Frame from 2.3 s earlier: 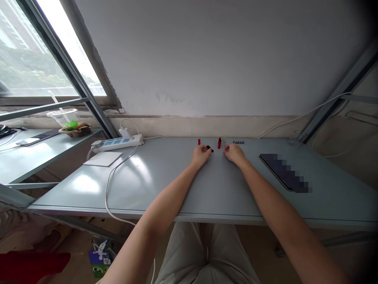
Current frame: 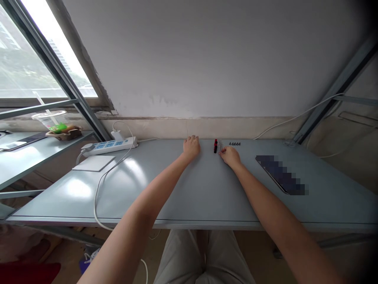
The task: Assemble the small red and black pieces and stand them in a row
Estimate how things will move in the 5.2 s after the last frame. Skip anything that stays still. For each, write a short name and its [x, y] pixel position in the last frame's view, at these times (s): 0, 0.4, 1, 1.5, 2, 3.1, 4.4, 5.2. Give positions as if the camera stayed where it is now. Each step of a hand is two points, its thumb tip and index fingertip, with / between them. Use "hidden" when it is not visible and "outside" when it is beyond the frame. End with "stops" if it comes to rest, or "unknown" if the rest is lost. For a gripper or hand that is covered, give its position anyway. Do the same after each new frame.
small red piece: hidden hidden [203, 151] [205, 150] [203, 152] [206, 156] [215, 151] [214, 153]
left hand: [197, 144]/[200, 140] [194, 149]/[197, 146] [200, 151]/[204, 151] [202, 151]/[206, 149] [201, 151]/[205, 150] [208, 159]/[208, 158] [217, 156]/[214, 155] [212, 155]/[213, 154]
right hand: [220, 153]/[221, 153] [220, 153]/[221, 153] [212, 148]/[215, 155] [208, 148]/[211, 153] [208, 154]/[208, 154] [222, 156]/[221, 156] stops

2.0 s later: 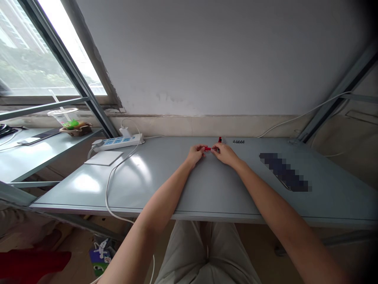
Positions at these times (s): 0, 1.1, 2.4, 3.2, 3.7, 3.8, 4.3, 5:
small red piece: [207, 149] [210, 153] [219, 149] [218, 150] [212, 148] [214, 150] stops
left hand: [205, 148]/[209, 147] [212, 155]/[212, 155] [220, 153]/[218, 153] [216, 152]/[216, 151] [209, 150]/[209, 150] [210, 150]/[210, 150] [211, 148]/[212, 148] [215, 150]/[214, 150]
right hand: [212, 151]/[212, 151] [226, 153]/[225, 153] [224, 154]/[225, 154] [224, 153]/[225, 153] [223, 152]/[225, 152] [223, 152]/[225, 151] [225, 153]/[226, 152] [218, 152]/[217, 150]

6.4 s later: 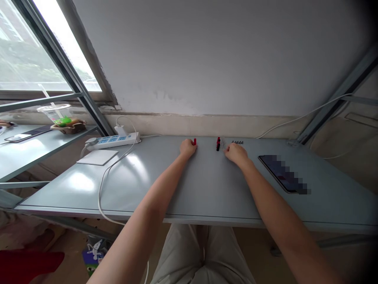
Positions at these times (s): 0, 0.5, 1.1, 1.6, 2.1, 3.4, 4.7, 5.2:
left hand: [196, 146]/[195, 147] [198, 144]/[193, 143] [217, 156]/[218, 143] [215, 149]/[218, 148] [209, 150]/[207, 149] [208, 149]/[207, 150] [210, 150]/[208, 151] [202, 144]/[203, 145]
right hand: [225, 152]/[226, 153] [225, 153]/[228, 153] [223, 153]/[227, 151] [223, 151]/[226, 150] [222, 150]/[224, 150] [223, 151]/[222, 150] [217, 151]/[214, 148] [215, 153]/[216, 152]

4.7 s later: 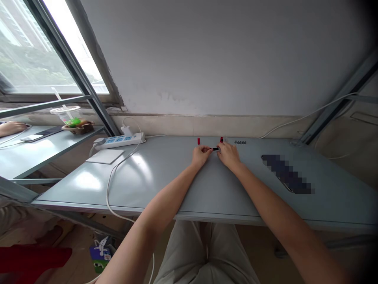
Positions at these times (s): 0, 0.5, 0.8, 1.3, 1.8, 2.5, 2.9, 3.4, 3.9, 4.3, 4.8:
small black piece: [216, 149] [218, 147] [211, 144] [203, 142] stops
small red piece: [221, 144] [221, 144] [221, 144] [221, 144] [221, 144] [221, 144] [221, 144] [213, 149] [213, 148] stops
left hand: [213, 150]/[211, 151] [205, 143]/[206, 144] [194, 140]/[196, 141] [192, 141]/[193, 142] [193, 142]/[195, 143] [220, 152]/[222, 140] [218, 147]/[219, 146] [211, 149]/[209, 150] stops
right hand: [220, 151]/[217, 148] [218, 152]/[219, 151] [210, 150]/[211, 149] [202, 147]/[204, 146] [202, 147]/[204, 145] [227, 155]/[226, 151] [224, 155]/[224, 150] [222, 153]/[224, 149] [222, 153]/[223, 149] [226, 147]/[225, 146] [226, 143]/[226, 146]

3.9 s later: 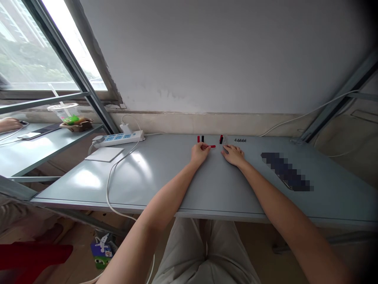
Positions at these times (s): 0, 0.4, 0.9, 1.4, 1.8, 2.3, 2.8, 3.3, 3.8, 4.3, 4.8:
small red piece: [213, 146] [213, 145] [213, 144] [217, 147] [216, 147] [216, 149] [222, 146] [211, 140] [209, 140] stops
left hand: [210, 148]/[209, 149] [210, 147]/[209, 148] [210, 145]/[209, 146] [216, 148]/[214, 149] [215, 147]/[214, 147] [213, 148]/[213, 147] [208, 150]/[210, 151] [201, 148]/[203, 149] [201, 148]/[203, 149] [201, 148]/[203, 149] [204, 149]/[206, 149]
right hand: [222, 151]/[223, 147] [225, 145]/[225, 144] [226, 141]/[226, 144] [221, 142]/[222, 145] [220, 144]/[221, 145] [219, 153]/[217, 151] [222, 151]/[222, 150] [211, 146]/[211, 145] [209, 144]/[210, 144] [207, 144]/[208, 144] [211, 147]/[211, 145]

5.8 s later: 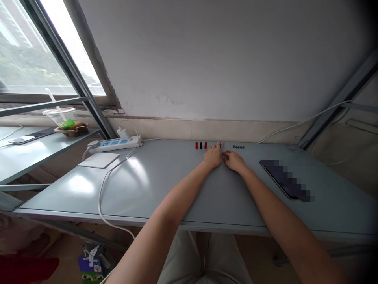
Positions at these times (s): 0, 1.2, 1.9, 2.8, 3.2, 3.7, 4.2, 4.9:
left hand: [220, 155]/[220, 141] [208, 153]/[207, 152] [207, 156]/[206, 155] [204, 153]/[204, 152] [205, 153]/[205, 152] [205, 153]/[205, 152] [207, 151]/[206, 151] [212, 155]/[211, 154]
right hand: [223, 157]/[222, 153] [221, 155]/[220, 154] [219, 159]/[218, 159] [210, 162]/[213, 162] [216, 156]/[217, 157] [216, 160]/[213, 159] [219, 156]/[216, 154] [220, 156]/[215, 152]

